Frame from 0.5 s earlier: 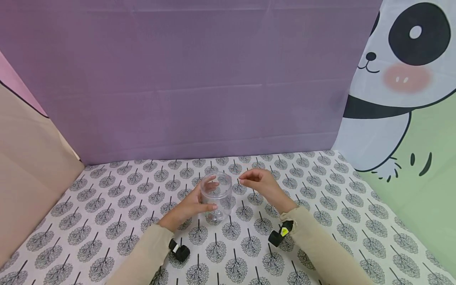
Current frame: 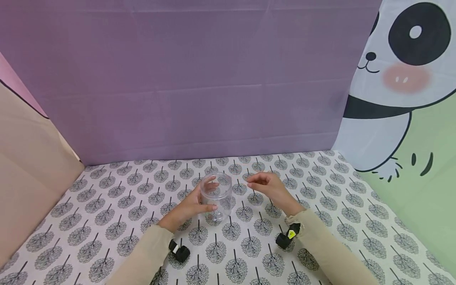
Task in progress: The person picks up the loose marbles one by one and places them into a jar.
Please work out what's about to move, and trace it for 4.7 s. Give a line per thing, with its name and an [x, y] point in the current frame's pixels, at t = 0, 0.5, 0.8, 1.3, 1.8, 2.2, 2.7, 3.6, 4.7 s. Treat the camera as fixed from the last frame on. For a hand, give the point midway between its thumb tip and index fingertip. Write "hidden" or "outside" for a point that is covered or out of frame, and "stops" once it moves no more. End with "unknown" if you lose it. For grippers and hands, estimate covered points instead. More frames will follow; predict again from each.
right hand: [241, 183] [247, 185] [250, 186] [253, 187] [259, 188] [266, 187] [272, 186] [275, 194] [274, 199]

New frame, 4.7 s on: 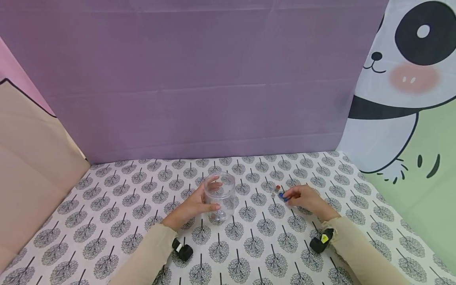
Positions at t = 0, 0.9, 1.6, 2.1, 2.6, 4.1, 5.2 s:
dark blue glass marble: [286, 199] [286, 198] [285, 196] [283, 194] [280, 192] [265, 190] [250, 181]
right hand: [277, 199] [277, 198] [277, 196] [275, 193] [271, 192] [257, 190] [242, 183]

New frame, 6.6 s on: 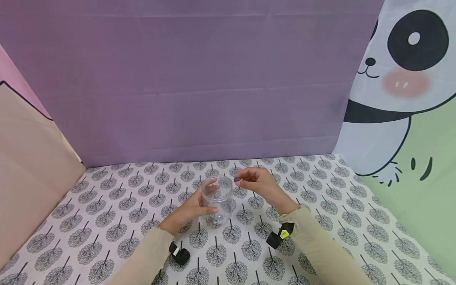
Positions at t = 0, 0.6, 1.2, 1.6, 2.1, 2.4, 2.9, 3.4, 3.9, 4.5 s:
dark blue glass marble: [237, 179] [233, 180] [230, 182] [228, 185] hidden hidden hidden hidden hidden hidden
right hand: [229, 180] [226, 181] [223, 182] [223, 183] [223, 183] [224, 183] [231, 186] [242, 188] [250, 190] [259, 187]

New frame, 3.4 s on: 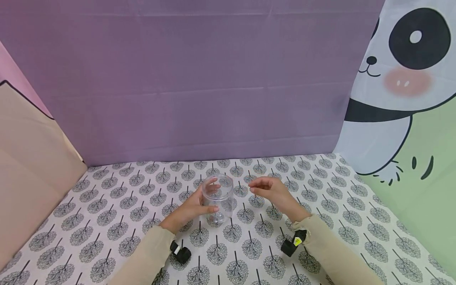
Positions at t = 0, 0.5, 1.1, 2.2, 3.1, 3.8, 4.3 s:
right hand: [243, 187] [251, 189] [260, 186] [272, 188] [275, 192] stops

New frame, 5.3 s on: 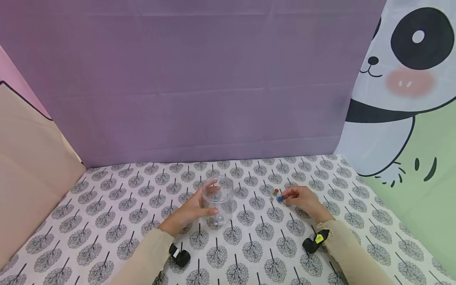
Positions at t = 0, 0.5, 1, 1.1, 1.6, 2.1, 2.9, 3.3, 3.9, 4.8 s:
pale clear glass marble: [284, 199] [284, 199] [283, 196] [283, 195] [282, 194] [280, 192] [269, 187] [264, 187] [257, 184] [249, 182]
right hand: [275, 197] [275, 196] [274, 194] [274, 194] [273, 192] [272, 189] [261, 185] [256, 184] [250, 183] [242, 181]

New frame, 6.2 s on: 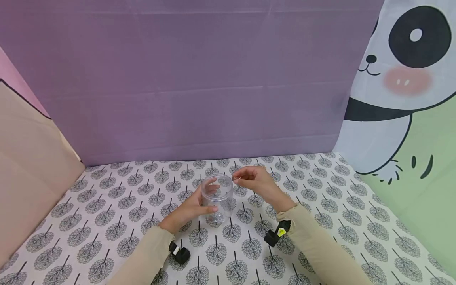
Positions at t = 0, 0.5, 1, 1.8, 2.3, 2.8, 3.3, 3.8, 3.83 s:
right hand: [228, 179] [224, 181] [222, 181] [224, 181] [229, 182] [237, 183] [249, 184] [259, 185] [260, 185]

